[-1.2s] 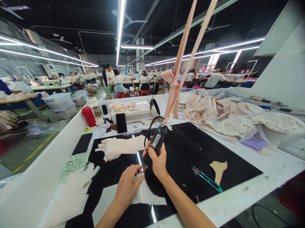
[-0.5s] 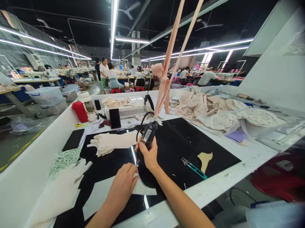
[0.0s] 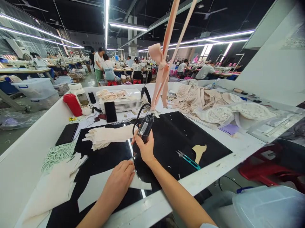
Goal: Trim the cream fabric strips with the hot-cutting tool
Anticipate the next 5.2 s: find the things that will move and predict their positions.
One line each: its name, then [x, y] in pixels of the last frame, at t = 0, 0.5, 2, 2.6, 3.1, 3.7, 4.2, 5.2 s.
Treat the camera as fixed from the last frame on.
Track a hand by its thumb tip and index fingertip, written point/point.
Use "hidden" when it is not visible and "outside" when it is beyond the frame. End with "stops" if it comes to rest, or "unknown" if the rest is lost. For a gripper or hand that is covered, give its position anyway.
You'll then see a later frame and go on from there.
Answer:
black hot-cutting tool: [145, 129] [145, 129] [146, 127] [146, 127] [145, 128] [143, 130] [142, 131] [160, 140]
single cream fabric strip: [110, 182] [109, 183] [108, 184] [108, 183] [108, 184] [109, 185] [110, 183] [103, 181]
left hand: [133, 172]/[135, 172] [133, 174]/[137, 167] [132, 174]/[138, 168] [132, 173]/[138, 168] [132, 173]/[137, 167] [132, 173]/[137, 167] [132, 174]/[137, 167] [139, 185]/[142, 178]
right hand: [134, 136]/[139, 133] [134, 136]/[139, 133] [135, 135]/[139, 131] [133, 135]/[139, 133] [132, 136]/[137, 133] [131, 138]/[136, 133] [131, 137]/[135, 133] [146, 148]/[153, 138]

